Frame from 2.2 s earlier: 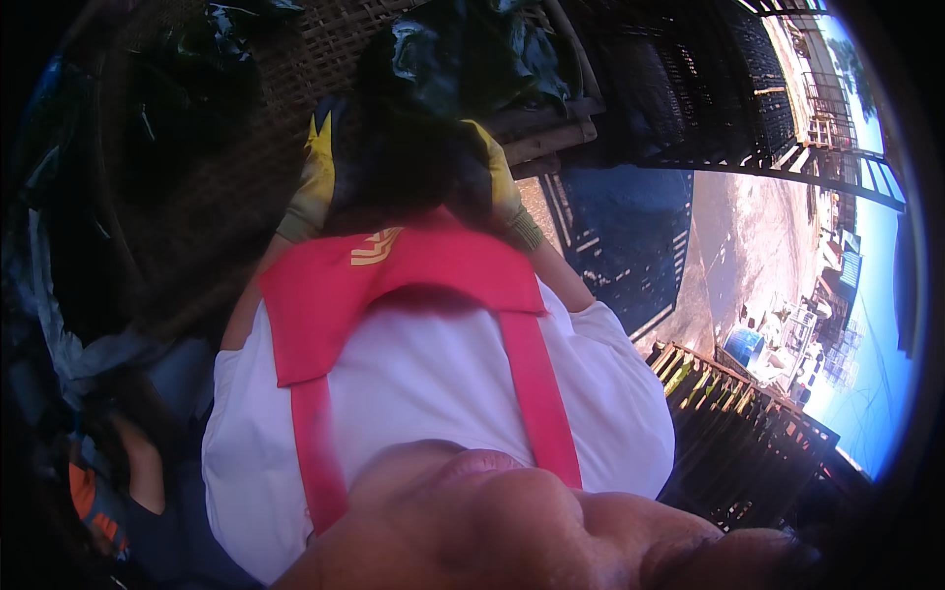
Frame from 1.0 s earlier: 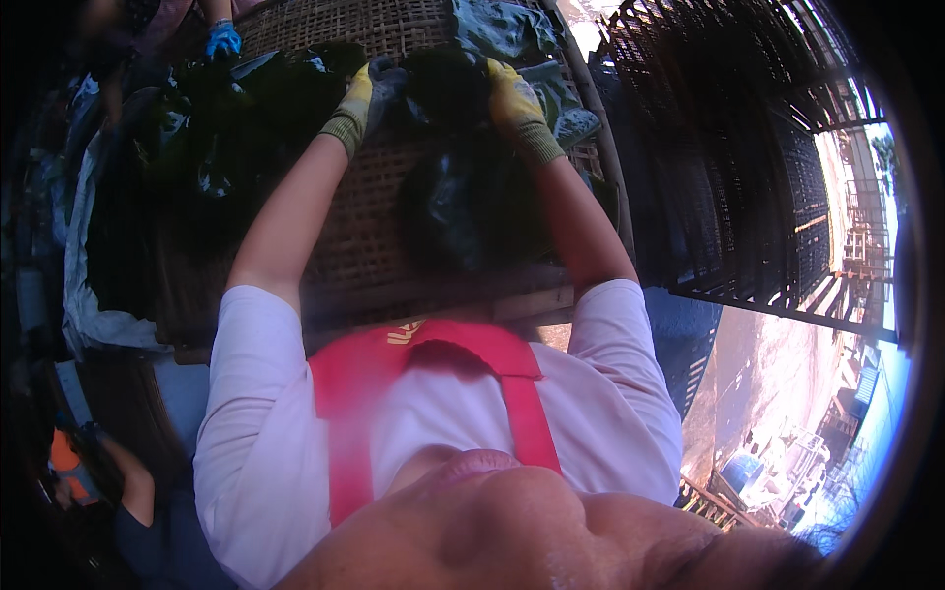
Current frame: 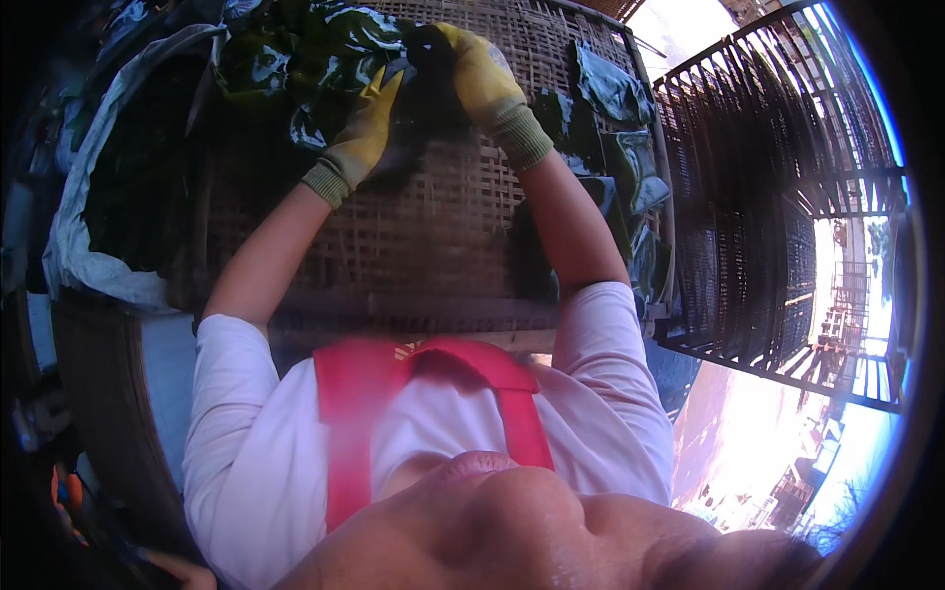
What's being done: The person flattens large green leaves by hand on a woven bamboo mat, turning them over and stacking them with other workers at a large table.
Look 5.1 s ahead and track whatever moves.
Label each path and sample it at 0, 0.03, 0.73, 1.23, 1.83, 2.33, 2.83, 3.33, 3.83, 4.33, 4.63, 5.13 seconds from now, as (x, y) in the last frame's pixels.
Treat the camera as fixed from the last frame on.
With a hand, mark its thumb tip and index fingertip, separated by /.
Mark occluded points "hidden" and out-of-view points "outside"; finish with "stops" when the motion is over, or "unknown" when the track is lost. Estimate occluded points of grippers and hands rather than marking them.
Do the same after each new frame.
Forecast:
squarish dark green leaf: (406, 103) (407, 106) (462, 191) (451, 243) (431, 253) stops
broad glossy green leaf: hidden hidden hidden hidden hidden hidden (307, 118) (338, 175) (458, 207) (482, 174) (497, 180) (497, 180)
small rectangular green leaf: hidden hidden hidden hidden hidden hidden hidden hidden hidden hidden (449, 81) (484, 52)
left hand: (385, 105)/(396, 73) (385, 102)/(395, 70) (373, 192)/(400, 172) (404, 246)/(417, 214) (313, 181)/(323, 145) (301, 160)/(335, 128) (287, 94)/(298, 76) (249, 104)/(273, 79) (405, 161)/(433, 140) (411, 151)/(423, 128) (331, 148)/(347, 112) (352, 128)/(344, 83)
right hand: (441, 51)/(430, 42) (436, 52)/(426, 38) (514, 215)/(514, 182) (504, 236)/(503, 198) (471, 248)/(449, 197) (452, 265)/(430, 221) (431, 241)/(423, 188) (390, 157)/(358, 142) (502, 182)/(484, 154) (545, 152)/(543, 119) (468, 102)/(463, 87) (508, 41)/(497, 22)

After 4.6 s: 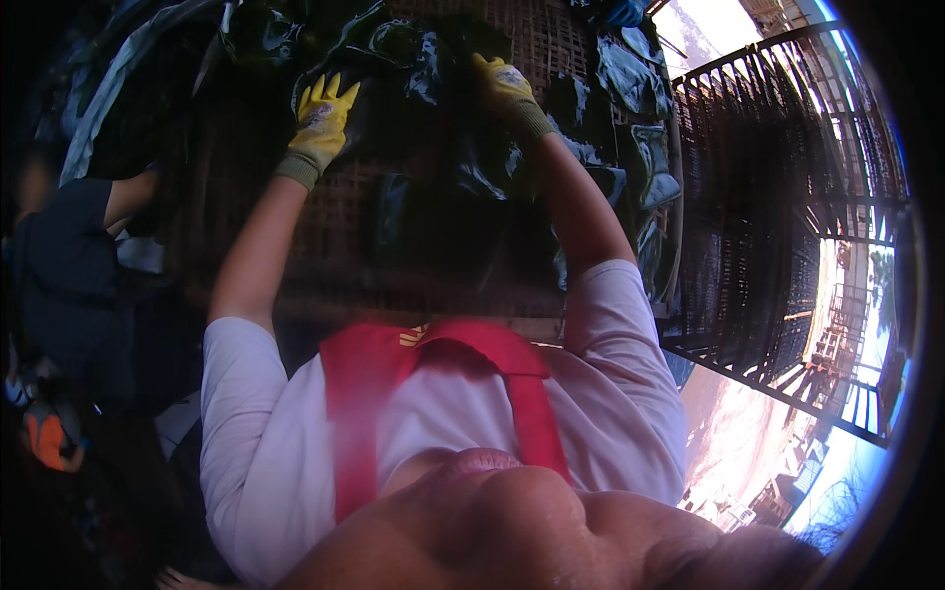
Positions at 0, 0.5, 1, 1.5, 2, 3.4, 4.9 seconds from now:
small rectangular green leaf: (465, 59) (502, 31) (511, 52) (533, 38) (550, 42) (584, 40) hidden
folded green leaf: hidden hidden hidden hidden (351, 76) (438, 90) (523, 62)
left hand: (339, 118)/(359, 82) (360, 97)/(356, 52) (417, 91)/(424, 59) (496, 23)/(504, 13) (455, 85)/(457, 57) (394, 65)/(420, 41) (329, 114)/(336, 77)
right hand: (483, 81)/(478, 65) (528, 21)/(519, 1) (542, 71)/(526, 58) (534, 55)/(531, 46) (570, 27)/(609, 15) (495, 88)/(472, 58) (457, 50)/(440, 40)

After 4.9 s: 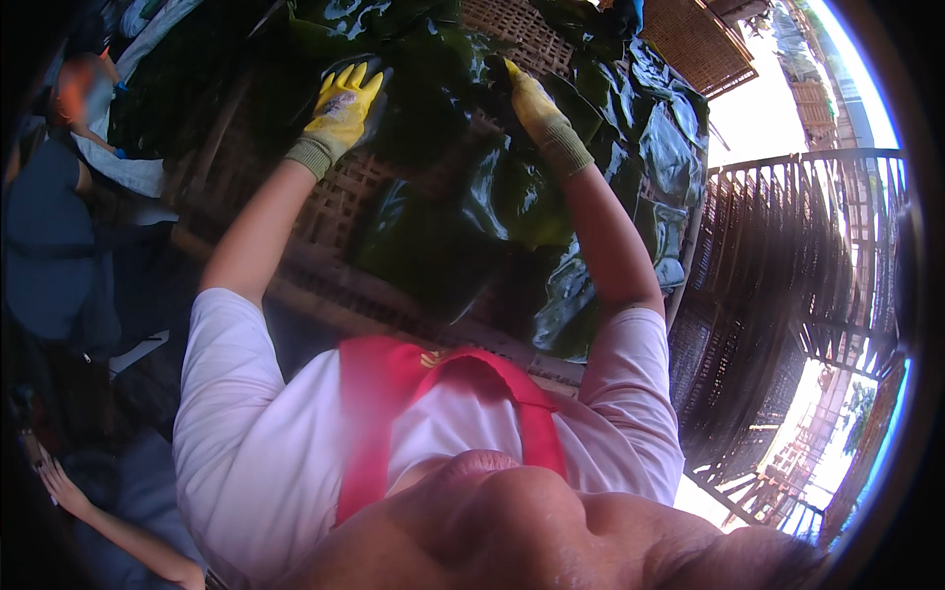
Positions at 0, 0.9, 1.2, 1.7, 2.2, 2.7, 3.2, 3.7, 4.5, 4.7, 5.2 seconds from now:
woven bamboo tray: (472, 155) (472, 155) (472, 155) (472, 155) (472, 155) (472, 155) (491, 157) (485, 139) (478, 137) (486, 158) (483, 170)
wide dark green leaf: hidden (328, 117) (324, 134) (292, 185) (300, 197) (313, 187) stops
left hand: (365, 102)/(383, 68) (328, 126)/(340, 94) (306, 186)/(304, 147) (236, 162)/(255, 137) (277, 169)/(289, 154) (190, 164)/(198, 151) (185, 127)/(190, 127) (199, 138)/(192, 131) (184, 149)/(180, 157) (208, 135)/(218, 139) (212, 137)/(208, 142)
right hand: (508, 79)/(495, 64) outside (302, 193)/(307, 166) (346, 168)/(339, 133) (334, 182)/(348, 146) (438, 253)/(462, 194) (642, 362)/(638, 362) (676, 376)/(665, 379) (655, 364)/(661, 362) (653, 387)/(669, 385) (664, 398)/(669, 397)

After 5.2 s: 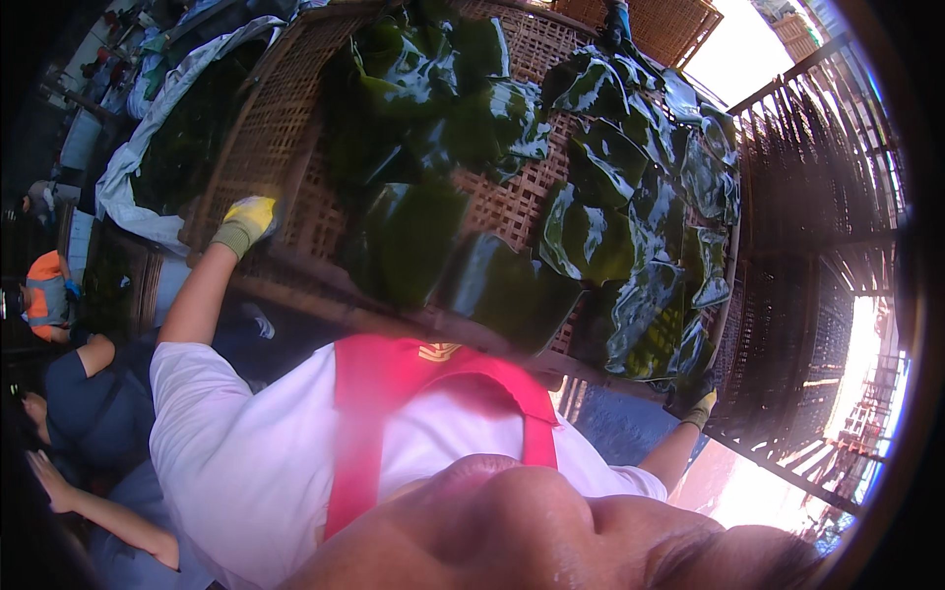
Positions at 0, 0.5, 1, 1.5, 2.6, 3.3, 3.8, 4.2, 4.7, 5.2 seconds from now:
woven bamboo tray: (524, 199) (498, 195) stops
curved glossy green leaf: hidden hidden (416, 141) (406, 147) (374, 186) (361, 213) (442, 212) (460, 187) (483, 157) (408, 176)
left hand: (276, 208)/(269, 212) (407, 150)/(411, 115) (260, 158)/(274, 133) (253, 201)/(267, 169) (327, 237)/(346, 210) (299, 255)/(321, 226) (394, 227)/(402, 209) (352, 227)/(361, 193) (409, 227)/(426, 201) (381, 110)/(421, 104)
right hand: (703, 366)/(708, 365) (539, 154)/(529, 116) (311, 127)/(300, 114) (443, 153)/(434, 109) (440, 187)/(421, 152) (416, 207)/(389, 177) (476, 166)/(482, 138) (514, 142)/(512, 135) (506, 129)/(506, 118) (447, 128)/(424, 93)

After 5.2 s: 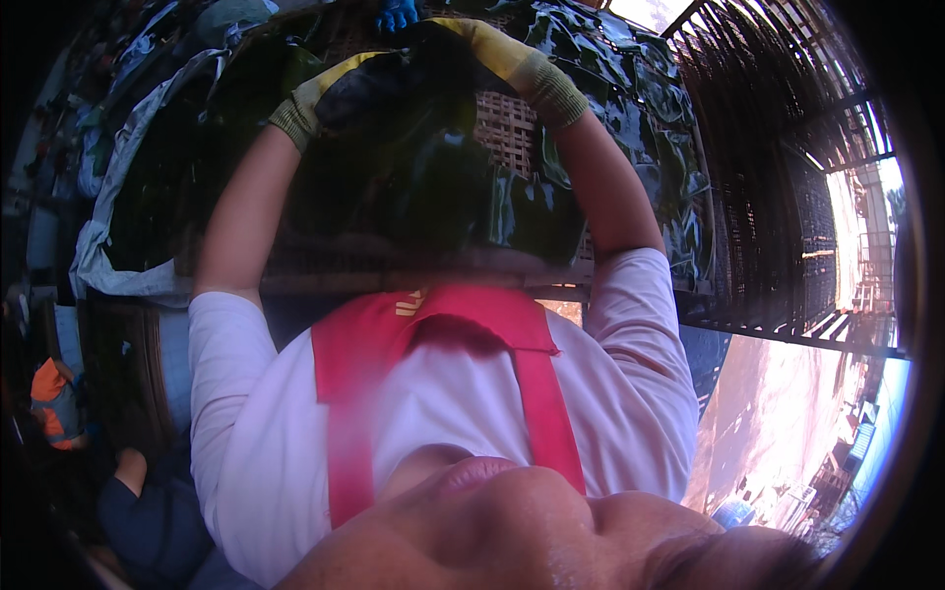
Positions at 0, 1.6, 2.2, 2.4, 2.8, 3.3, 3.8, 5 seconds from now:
curved glossy green leaf: (413, 103) (513, 95) (501, 96) (501, 96) (501, 96) (501, 96) (501, 96) hidden
large bright green leaf: hidden hidden (318, 90) (318, 90) (291, 105) (280, 92) (289, 118) (426, 91)
left hand: (378, 59)/(409, 53) (499, 65)/(510, 60) (338, 78)/(327, 46) (292, 69)/(307, 47) (248, 86)/(268, 74) (239, 105)/(248, 82) (264, 116)/(277, 106) (358, 129)/(381, 110)
right hand: (439, 58)/(414, 35) (530, 127)/(548, 104) (480, 150)/(478, 115) (424, 116)/(414, 100) (370, 136)/(367, 110) (340, 84)/(340, 61) (368, 102)/(359, 93) (477, 45)/(462, 38)

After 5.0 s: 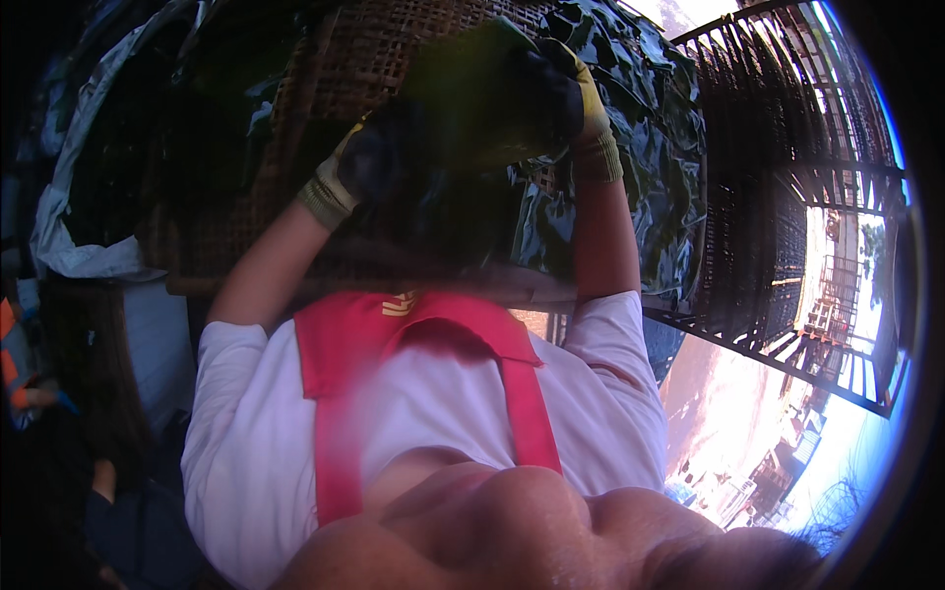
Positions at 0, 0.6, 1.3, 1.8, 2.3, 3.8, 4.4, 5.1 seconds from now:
large bright green leaf: (475, 100) (443, 90) (445, 74) hidden hidden hidden hidden hidden
long glossy green leaf: hidden hidden (217, 123) (227, 159) (250, 148) (355, 63) (466, 83) (475, 96)
left hand: (379, 124)/(408, 105) (325, 147)/(319, 114) (228, 166)/(215, 148) (180, 131)/(178, 99) (206, 171)/(213, 149) (335, 77)/(334, 67) (284, 158)/(298, 128) (344, 214)/(338, 171)
right hand: (544, 58)/(528, 44) (435, 42)/(425, 21) (244, 64)/(230, 61) (190, 71)/(179, 53) (237, 102)/(227, 103) outside (443, 102)/(437, 85) (482, 130)/(467, 99)

